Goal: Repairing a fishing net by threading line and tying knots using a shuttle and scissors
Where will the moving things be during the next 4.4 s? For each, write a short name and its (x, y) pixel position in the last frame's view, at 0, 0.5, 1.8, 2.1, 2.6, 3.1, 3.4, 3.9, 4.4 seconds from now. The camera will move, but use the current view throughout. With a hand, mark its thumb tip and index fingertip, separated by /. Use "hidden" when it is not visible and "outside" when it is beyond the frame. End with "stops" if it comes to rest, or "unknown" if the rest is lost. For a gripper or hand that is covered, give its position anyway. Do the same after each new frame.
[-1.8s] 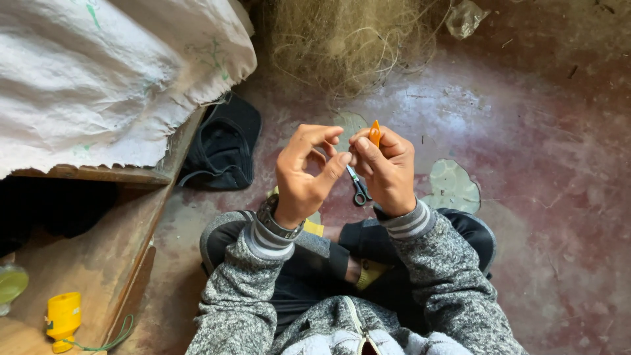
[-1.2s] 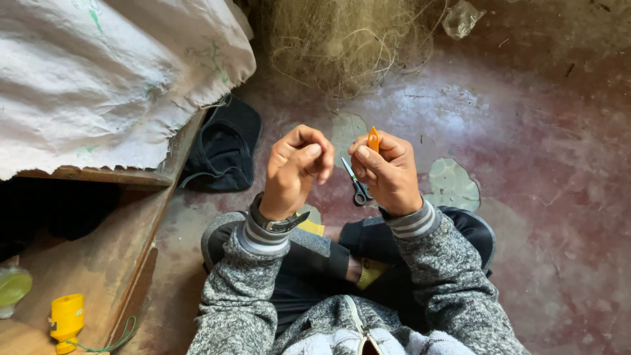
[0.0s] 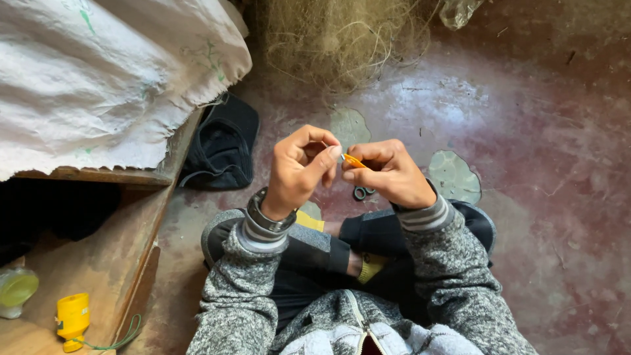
orange netting shuttle: (354, 162) (362, 154) (429, 121) (384, 154) hidden hidden hidden hidden hidden
thin fishing line strand: hidden hidden hidden (304, 163) (299, 198) (294, 235) (293, 242) (309, 239) (313, 257)
left hand: (338, 150)/(340, 148) (335, 166)/(345, 163) (311, 148)/(319, 151) (286, 175)/(291, 179) (270, 229)/(277, 234) (283, 246)/(289, 246) (289, 262)/(294, 257) (283, 264)/(291, 266) (294, 298)/(295, 284)
right hand: (341, 176)/(349, 181) (356, 169)/(362, 177) (419, 117)/(411, 93) (382, 158)/(376, 156) (320, 233)/(312, 225) (305, 239)/(297, 232) (301, 242)/(295, 233) (313, 249)/(310, 245) (313, 270)/(310, 264)

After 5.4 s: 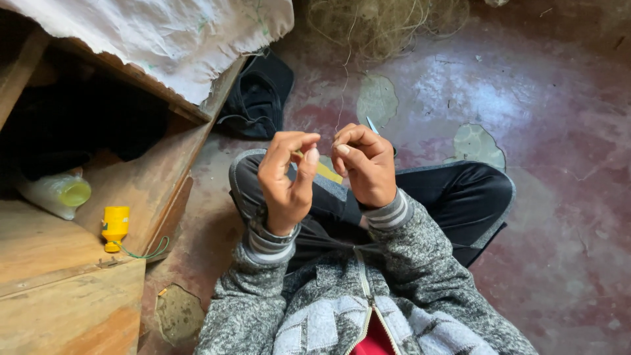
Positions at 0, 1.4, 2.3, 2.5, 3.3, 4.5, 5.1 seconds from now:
thin fishing line strand: (342, 104) (315, 109) (302, 117) (306, 109) (305, 109) (300, 118) (308, 117)
left hand: (311, 148)/(318, 137) (314, 152)/(323, 148) (283, 180)/(290, 175) (286, 183)/(290, 181) (294, 176)/(299, 176) (271, 175)/(280, 177) (295, 190)/(301, 177)
right hand: (341, 146)/(339, 146) (377, 198)/(370, 193) (315, 157)/(311, 152) (313, 155)/(307, 149) (300, 162)/(296, 159) (297, 168)/(289, 173) (304, 183)/(308, 187)

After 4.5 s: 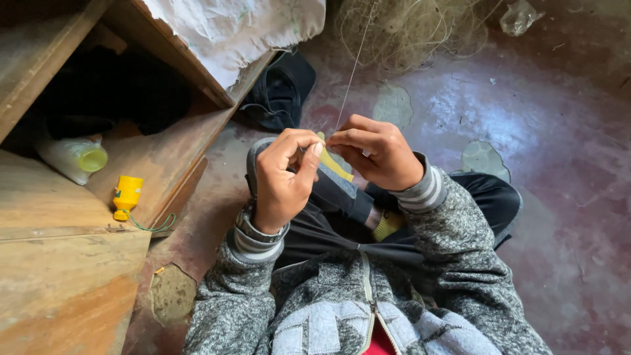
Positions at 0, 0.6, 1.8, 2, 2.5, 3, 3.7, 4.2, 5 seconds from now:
thin fishing line strand: (347, 93) (356, 91) (352, 102) (348, 101) (346, 103) (346, 103) (359, 108) (364, 107) (366, 107)
left hand: (314, 142)/(321, 145) (338, 154)/(346, 142) (314, 159)/(322, 160) (306, 158)/(314, 159) (312, 158)/(318, 159) (306, 149)/(314, 148) (341, 158)/(343, 156) (346, 160)/(348, 157) (347, 158)/(357, 152)
right hand: (335, 141)/(329, 144) (340, 156)/(342, 161) (339, 163)/(337, 158) (343, 177)/(341, 167) (329, 155)/(325, 149) (326, 153)/(321, 155) (354, 156)/(350, 157) (359, 155)/(355, 154) (362, 156)/(357, 159)

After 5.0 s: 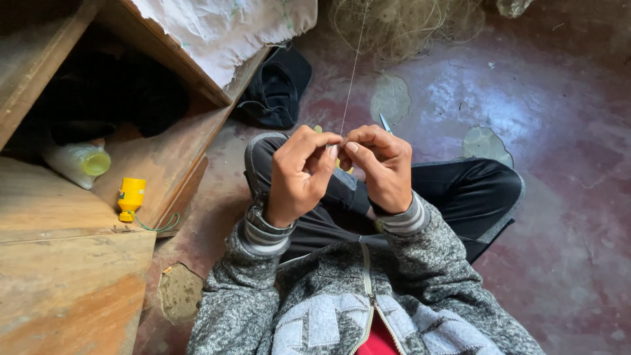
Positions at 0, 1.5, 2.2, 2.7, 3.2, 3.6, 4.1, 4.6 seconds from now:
thin fishing line strand: (350, 94) (349, 99) (344, 102) (341, 102) stops
left hand: (333, 145)/(342, 138) (334, 145)/(341, 143) (327, 151)/(334, 150) (330, 160)/(335, 154) (315, 154)/(322, 154) (327, 159)/(327, 157) (324, 155)/(328, 153) (318, 153)/(320, 154)
right hand: (350, 143)/(345, 147) (343, 152)/(339, 157) (342, 160)/(337, 164) (339, 160)/(336, 164) (338, 159)/(333, 160) (338, 159)/(333, 159) (334, 157)/(328, 157) (338, 155)/(332, 157)

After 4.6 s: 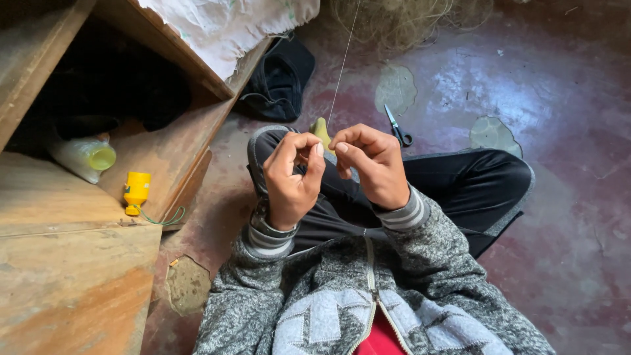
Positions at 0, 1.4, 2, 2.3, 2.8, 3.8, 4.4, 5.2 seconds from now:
orange netting shuttle: hidden (359, 132) (359, 132) (359, 132) (359, 132) (355, 100) (358, 115) (352, 123)
thin fishing line strand: (336, 93) (351, 94) (345, 95) (342, 93) (332, 80) (333, 55) (338, 48) (350, 59)
left hand: (317, 143)/(320, 144) (313, 130)/(337, 132) (334, 139)/(340, 142) (331, 138)/(336, 141) (319, 122)/(322, 129) (318, 95)/(326, 100) (320, 95)/(326, 100) (333, 107)/(342, 113)
right hand: (339, 145)/(333, 148) (343, 164)/(332, 160) (354, 169)/(343, 173) (353, 166)/(346, 172) (408, 82)/(406, 72) (357, 115)/(351, 113) (365, 124)/(352, 124) (357, 129)/(349, 112)

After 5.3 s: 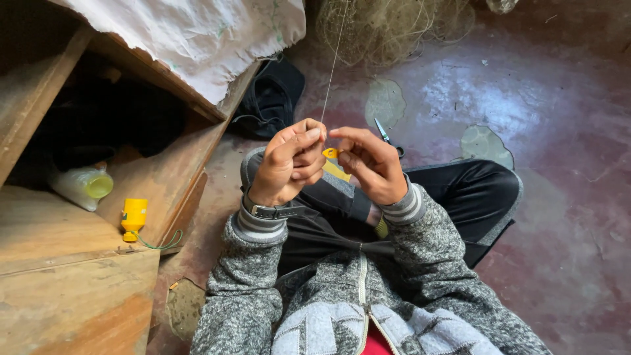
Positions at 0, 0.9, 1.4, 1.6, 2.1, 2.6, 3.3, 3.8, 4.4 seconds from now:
orange netting shuttle: (332, 153) (339, 151) (355, 150) (352, 148) (340, 158) (344, 156) (346, 162) (349, 161) (346, 166)
thin fishing line strand: (329, 87) (321, 87) (324, 88) (322, 86) (331, 92) (329, 94) (325, 97) (330, 98) (337, 97)
left hand: (316, 131)/(323, 138) (314, 131)/(336, 131) (317, 132)/(340, 130) (316, 129)/(336, 128) (328, 135)/(348, 128) (326, 135)/(348, 126) (320, 140)/(346, 129) (326, 144)/(349, 134) (326, 139)/(349, 133)
right hand: (343, 156)/(334, 136) (350, 155)/(348, 122) (362, 154)/(360, 129) (359, 153)/(358, 129) (351, 162)/(352, 127) (353, 158)/(348, 148) (346, 161)/(344, 153) (349, 159)/(345, 154) (351, 166)/(348, 159)

